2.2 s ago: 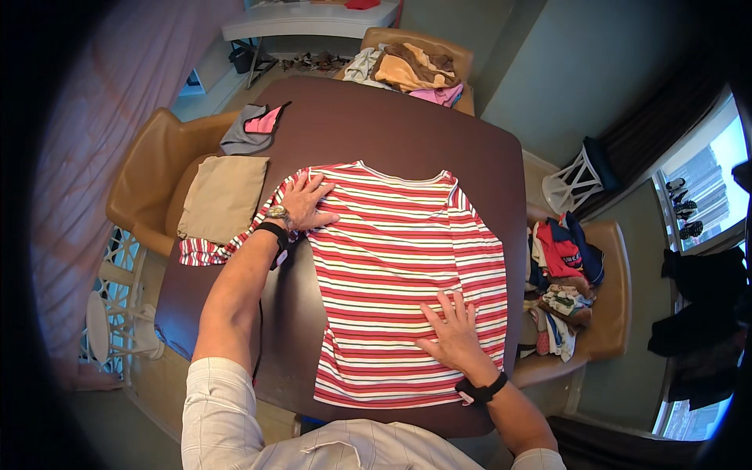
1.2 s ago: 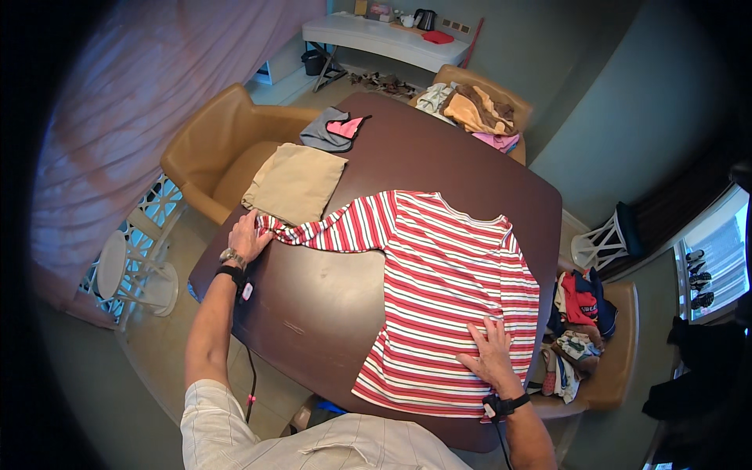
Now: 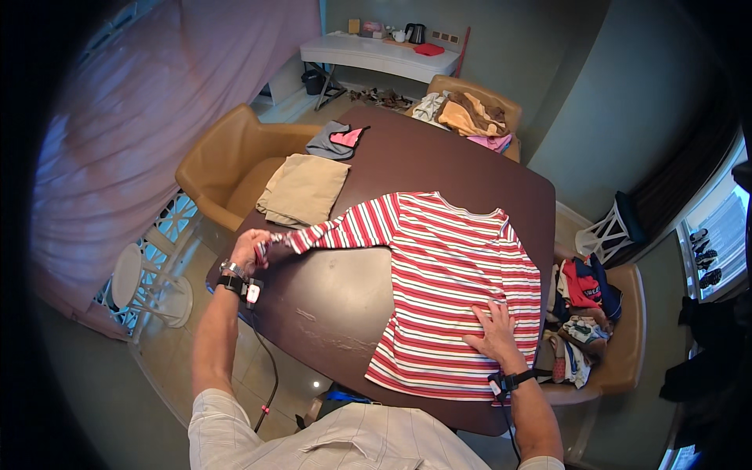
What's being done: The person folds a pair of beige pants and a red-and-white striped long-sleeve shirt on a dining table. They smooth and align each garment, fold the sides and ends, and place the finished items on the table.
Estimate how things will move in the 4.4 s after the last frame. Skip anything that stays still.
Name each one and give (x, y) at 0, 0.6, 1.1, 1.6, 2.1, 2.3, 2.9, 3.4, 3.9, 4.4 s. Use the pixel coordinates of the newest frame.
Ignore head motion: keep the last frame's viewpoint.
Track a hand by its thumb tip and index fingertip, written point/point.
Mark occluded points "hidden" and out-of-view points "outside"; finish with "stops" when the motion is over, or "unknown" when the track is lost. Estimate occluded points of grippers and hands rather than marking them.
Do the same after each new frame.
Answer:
left hand: (272, 229)/(271, 238) (271, 275)/(269, 267) (254, 246)/(257, 254) (258, 233)/(261, 241) (266, 207)/(268, 212) (267, 227)/(262, 219) (378, 364)/(377, 355) (399, 388)/(397, 374) (400, 378)/(397, 373) (406, 364)/(401, 364)
right hand: (464, 343)/(476, 311) (461, 343)/(471, 312) (459, 344)/(470, 312) (461, 342)/(473, 312) (382, 376)/(381, 361) (411, 366)/(414, 358) (422, 359)/(424, 358) (425, 347)/(429, 349) (428, 379)/(435, 372) (434, 380)/(437, 377)

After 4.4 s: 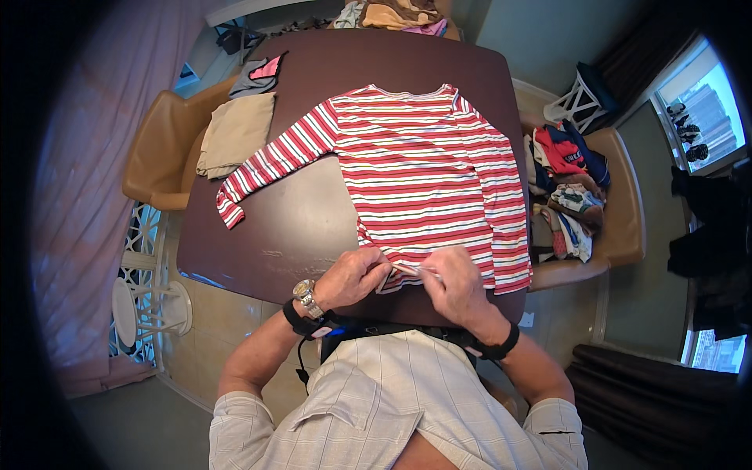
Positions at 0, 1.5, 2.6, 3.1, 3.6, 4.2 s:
left hand: (387, 268)/(383, 270) (343, 164)/(332, 140) (338, 167)/(328, 136) (358, 269)/(356, 231) (352, 203)/(347, 173) (300, 206)/(288, 182)
right hand: (420, 278)/(423, 273) (380, 286)/(369, 265) (393, 265)/(382, 259) (420, 192)/(424, 163) (419, 194)/(423, 164) (379, 152)/(382, 130)

